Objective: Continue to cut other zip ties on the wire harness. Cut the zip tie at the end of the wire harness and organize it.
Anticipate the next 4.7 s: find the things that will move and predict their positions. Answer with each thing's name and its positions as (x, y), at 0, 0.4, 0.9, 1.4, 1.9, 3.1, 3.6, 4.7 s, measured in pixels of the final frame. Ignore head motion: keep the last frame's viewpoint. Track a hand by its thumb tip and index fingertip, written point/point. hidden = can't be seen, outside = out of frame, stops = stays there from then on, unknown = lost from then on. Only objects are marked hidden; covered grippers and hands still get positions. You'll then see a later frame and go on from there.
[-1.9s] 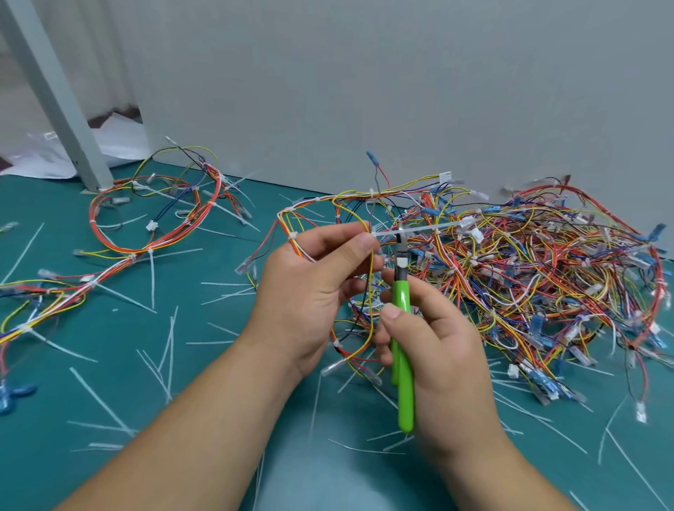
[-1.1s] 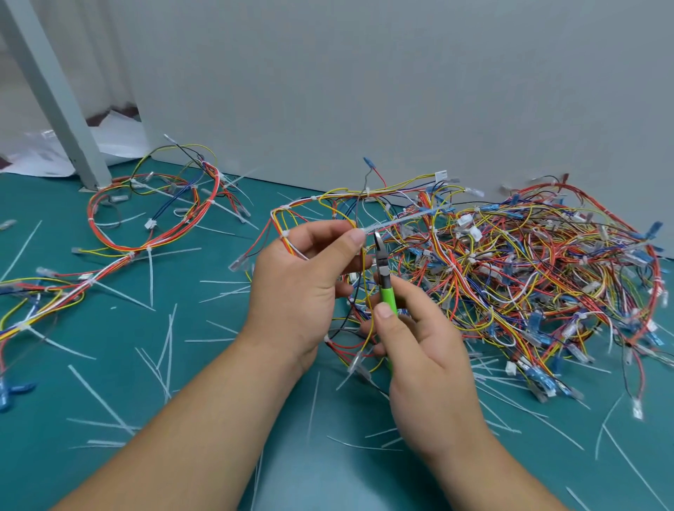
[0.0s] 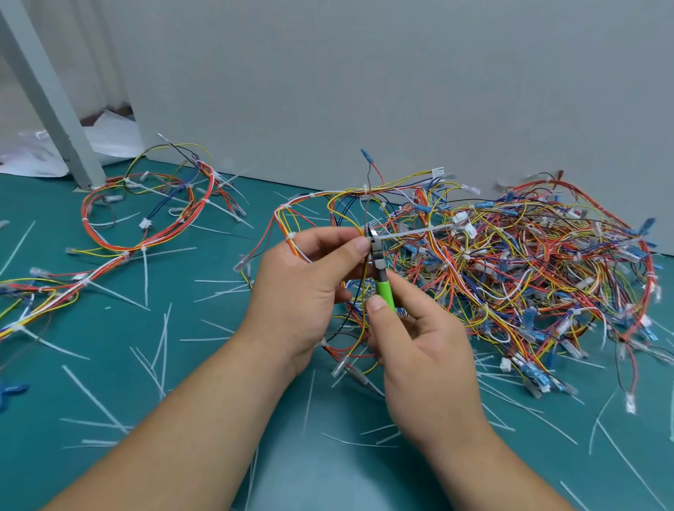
green-handled wire cutters: (384, 292) (387, 290) (404, 282) (389, 292) (385, 292) (385, 293) (440, 267) (542, 130)
short multicolored wire harness: (321, 224) (321, 226) (320, 223) (316, 219) (320, 222) (319, 223) (329, 228) (364, 89)
left hand: (364, 241)/(364, 236) (365, 241)/(368, 240) (359, 244)/(349, 238) (359, 235)/(349, 227) (364, 240)/(363, 228) (361, 238)/(360, 231) (367, 280)/(367, 270) (356, 20)/(369, 77)
right hand: (368, 301)/(361, 265) (378, 291)/(354, 284) (403, 288)/(379, 287) (372, 303)/(370, 266) (369, 303)/(365, 266) (364, 296)/(353, 279) (413, 285)/(390, 240) (518, 161)/(476, 120)

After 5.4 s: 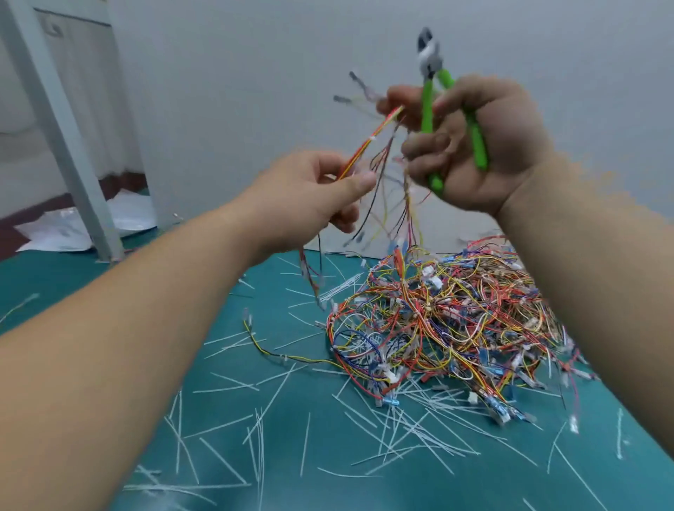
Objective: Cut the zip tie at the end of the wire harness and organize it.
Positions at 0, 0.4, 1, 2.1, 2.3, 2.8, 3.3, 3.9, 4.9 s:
green-handled wire cutters: (442, 105) (491, 30) (430, 101) (385, 158) (377, 179) (361, 233) (374, 304) (370, 262) (364, 286)
short multicolored wire harness: (379, 142) (397, 101) (363, 143) (320, 179) (332, 213) (341, 283) (309, 257) (308, 243) (299, 218)
left hand: (370, 177)/(363, 194) (336, 203)/(342, 217) (315, 243)/(318, 258) (307, 265)/(317, 284) (322, 265)/(322, 293) (279, 213)/(315, 266) (312, 251)/(319, 237) (323, 244)/(326, 258) (295, 215)/(318, 201)
right hand: (432, 113)/(396, 98) (470, 34)/(443, 22) (410, 102)/(408, 94) (369, 149)/(360, 134) (359, 152)/(359, 152) (330, 244)/(325, 208) (347, 306)/(350, 270) (351, 265)/(333, 222) (348, 295)/(336, 246)

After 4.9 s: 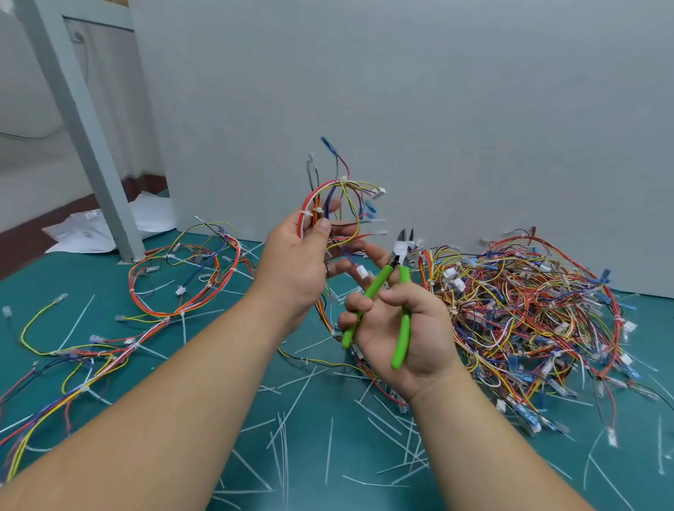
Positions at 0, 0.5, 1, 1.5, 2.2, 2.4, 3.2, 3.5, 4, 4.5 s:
green-handled wire cutters: (392, 290) (390, 268) (396, 279) (382, 298) (479, 227) (414, 278) (335, 383) (337, 381) (339, 383) (360, 365)
short multicolored wire harness: (329, 221) (337, 247) (322, 245) (343, 214) (423, 259) (444, 270) stops
long looped orange-red wire harness: (185, 292) (185, 292) (185, 292) (185, 292) (185, 292) (185, 292) (169, 284) (189, 257) (214, 234) (220, 293)
left hand: (319, 217)/(342, 202) (326, 256)/(352, 252) (313, 235)/(325, 252) (338, 208)/(361, 219) (389, 212)/(375, 240) (374, 330)/(360, 297) (189, 301)/(188, 307) (210, 253)/(211, 269) (256, 208)/(273, 211) (317, 257)/(329, 258)
right hand: (375, 299)/(362, 248) (366, 270)/(363, 216) (368, 294)/(364, 234) (350, 310)/(348, 262) (448, 220)/(452, 209) (390, 283)/(385, 248) (314, 396)/(295, 351) (317, 392)/(298, 351) (323, 397)/(299, 344) (347, 369)/(327, 315)

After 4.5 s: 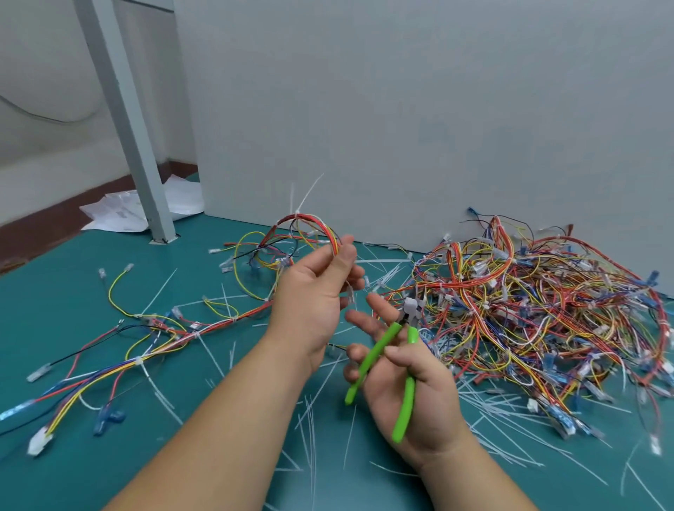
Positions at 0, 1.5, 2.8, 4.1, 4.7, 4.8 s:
green-handled wire cutters: (394, 353) (385, 342) (373, 331) (392, 324) (380, 326) (381, 326)
long looped orange-red wire harness: (279, 263) (318, 273) (323, 278) (331, 280) (333, 282) (336, 283)
left hand: (355, 241)/(367, 243) (338, 275)/(333, 282) (355, 283)/(359, 265) (355, 281)/(358, 267) (364, 288)/(369, 273) (370, 293)/(377, 279)
right hand: (382, 355)/(359, 302) (352, 352)/(360, 321) (357, 338)/(351, 310) (386, 326)/(370, 321) (367, 329)/(357, 310) (367, 330)/(359, 311)

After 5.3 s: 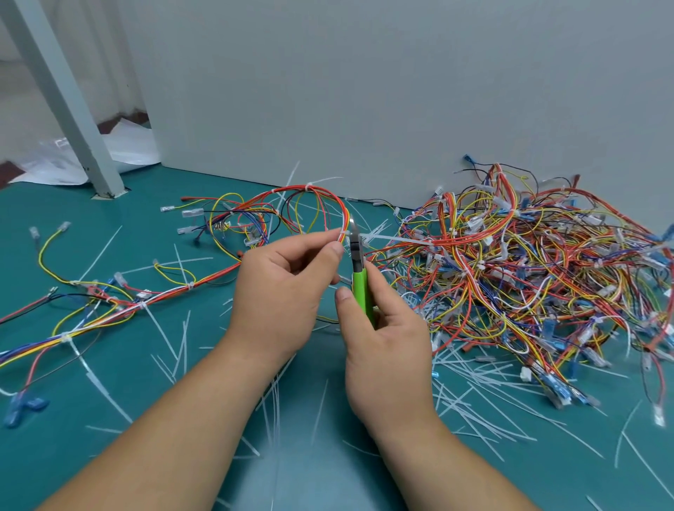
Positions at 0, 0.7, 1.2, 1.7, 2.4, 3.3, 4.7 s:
green-handled wire cutters: (361, 287) (362, 288) (392, 283) (390, 283) (367, 294) stops
long looped orange-red wire harness: (269, 236) (272, 239) (294, 228) (291, 223) (275, 244) stops
left hand: (334, 244)/(344, 232) (341, 244)/(355, 236) (334, 253)/(317, 258) (339, 246)/(340, 247) (354, 274)/(367, 255) (352, 267)/(364, 251) (359, 276)/(372, 257)
right hand: (335, 290)/(345, 260) (351, 283)/(338, 296) (395, 266)/(374, 261) (396, 266)/(366, 249) (379, 277)/(341, 271) (377, 276)/(341, 278) (373, 275)/(338, 277)

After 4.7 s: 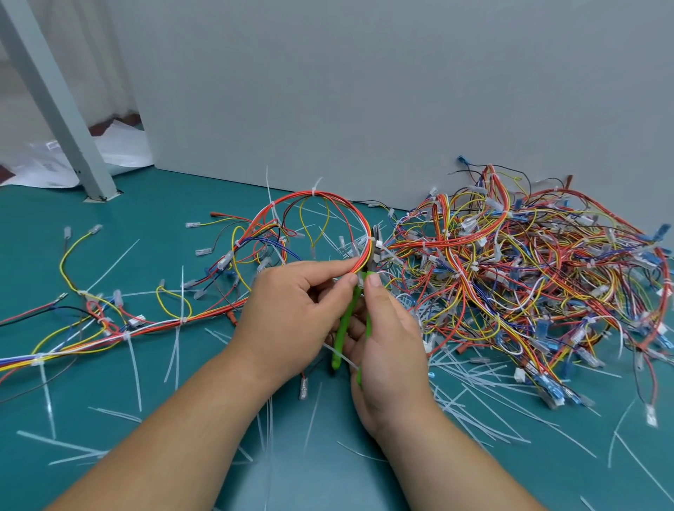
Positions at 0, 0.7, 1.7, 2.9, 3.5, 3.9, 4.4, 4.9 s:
right hand: (366, 277)/(331, 280) (366, 275)/(331, 288) (363, 278)/(335, 297) (365, 277)/(338, 307) (366, 277)/(342, 305) (365, 278)/(332, 301) (369, 276)/(335, 287) (370, 276)/(334, 288)

